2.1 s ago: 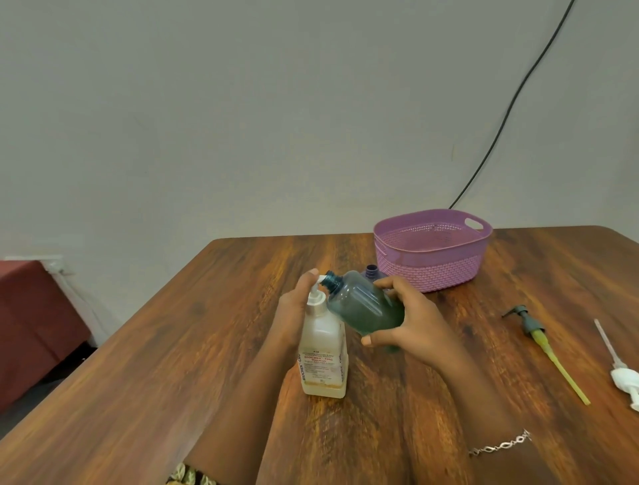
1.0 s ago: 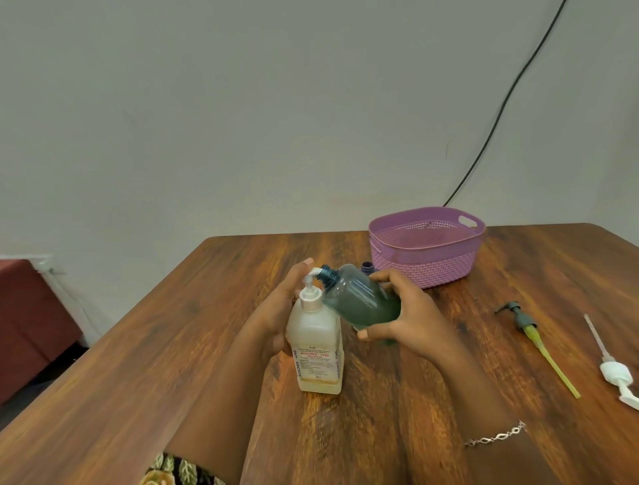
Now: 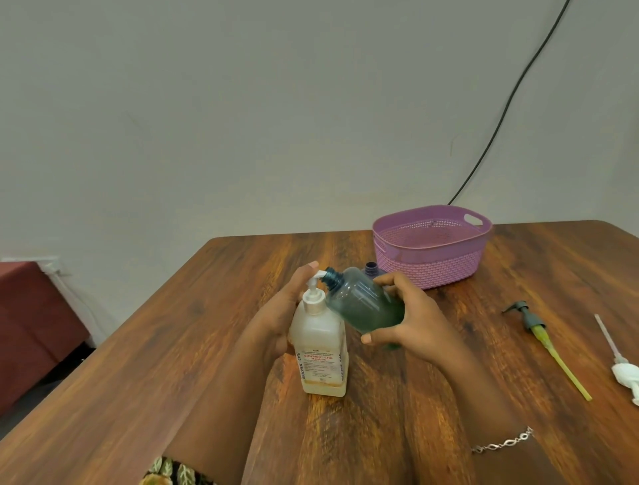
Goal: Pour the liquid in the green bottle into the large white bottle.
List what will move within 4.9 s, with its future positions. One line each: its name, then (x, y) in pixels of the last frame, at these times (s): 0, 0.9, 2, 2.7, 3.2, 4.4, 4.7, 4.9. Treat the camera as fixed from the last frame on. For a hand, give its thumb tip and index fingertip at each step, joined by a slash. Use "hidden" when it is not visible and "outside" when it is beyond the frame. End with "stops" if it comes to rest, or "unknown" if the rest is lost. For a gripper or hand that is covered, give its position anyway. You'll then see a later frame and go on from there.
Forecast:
left hand: (319, 267)/(335, 290) (318, 275)/(326, 292) (319, 270)/(329, 290) (321, 265)/(331, 289) (323, 267)/(322, 287) (336, 242)/(309, 271) (330, 254)/(315, 277) (330, 255)/(311, 271)
right hand: (359, 341)/(367, 284) (359, 345)/(367, 287) (361, 344)/(368, 287) (361, 338)/(367, 284) (362, 341)/(369, 287) (362, 337)/(367, 281) (369, 337)/(369, 279) (371, 333)/(370, 275)

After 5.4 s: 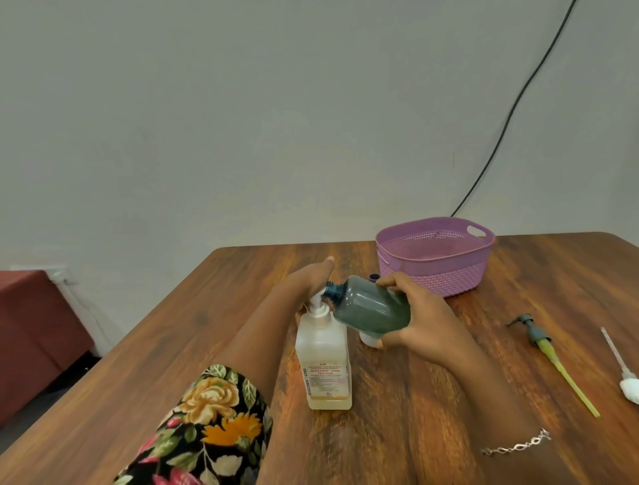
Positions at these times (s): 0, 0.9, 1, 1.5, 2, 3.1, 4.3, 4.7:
left hand: (334, 257)/(319, 280) (335, 259)/(320, 286) (330, 259)/(317, 282) (321, 259)/(304, 277) (322, 297)/(323, 299) (334, 282)/(332, 288) (340, 258)/(317, 291) (317, 288)/(320, 301)

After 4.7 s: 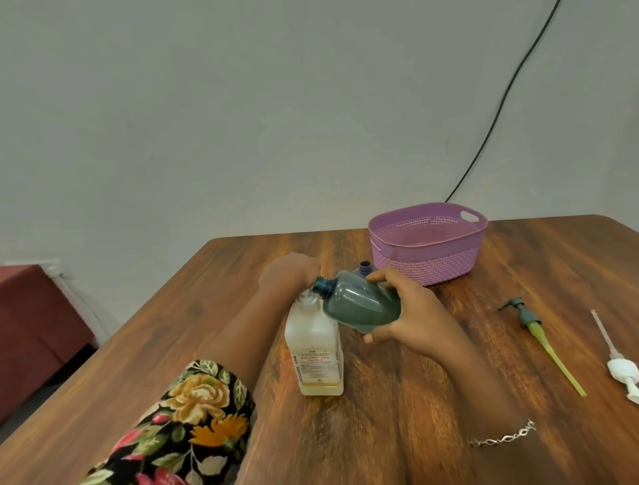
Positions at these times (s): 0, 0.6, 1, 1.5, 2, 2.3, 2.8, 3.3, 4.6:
left hand: (307, 277)/(309, 289) (305, 270)/(305, 290) (308, 280)/(306, 292) (309, 280)/(308, 289) (307, 291)/(309, 292) (305, 279)/(304, 292) (307, 279)/(305, 287) (311, 258)/(308, 274) (307, 263)/(309, 285)
right hand: (359, 341)/(360, 280) (362, 341)/(362, 281) (362, 336)/(365, 276) (364, 336)/(364, 275) (363, 336)/(364, 277) (364, 340)/(364, 281) (360, 341)/(364, 286) (364, 339)/(365, 280) (362, 350)/(366, 294)

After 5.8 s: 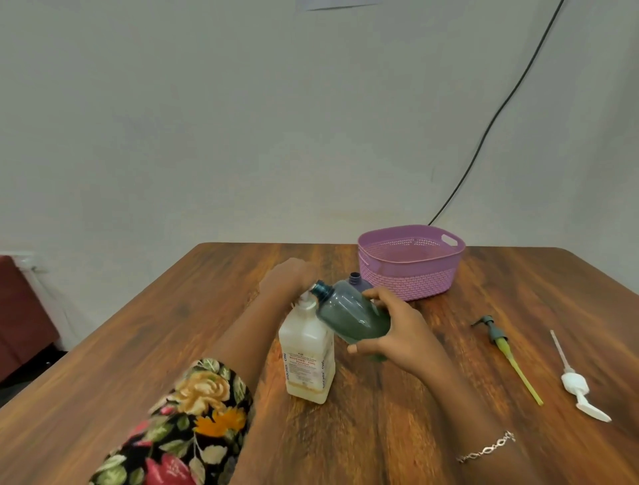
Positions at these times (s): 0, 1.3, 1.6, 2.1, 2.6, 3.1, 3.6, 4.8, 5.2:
left hand: (309, 277)/(308, 295) (318, 278)/(315, 288) (308, 286)/(302, 303) (320, 261)/(307, 285) (329, 262)/(312, 284) (338, 257)/(321, 283) (336, 260)/(314, 281) (321, 261)/(307, 285) (314, 259)/(302, 287)

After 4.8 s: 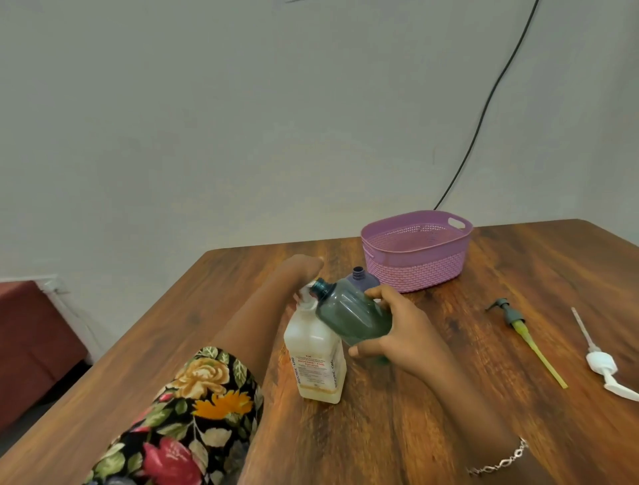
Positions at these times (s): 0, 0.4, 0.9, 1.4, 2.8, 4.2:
left hand: (320, 259)/(309, 284) (314, 258)/(305, 287) (313, 266)/(307, 286) (310, 266)/(306, 282) (308, 256)/(305, 279) (318, 251)/(312, 278)

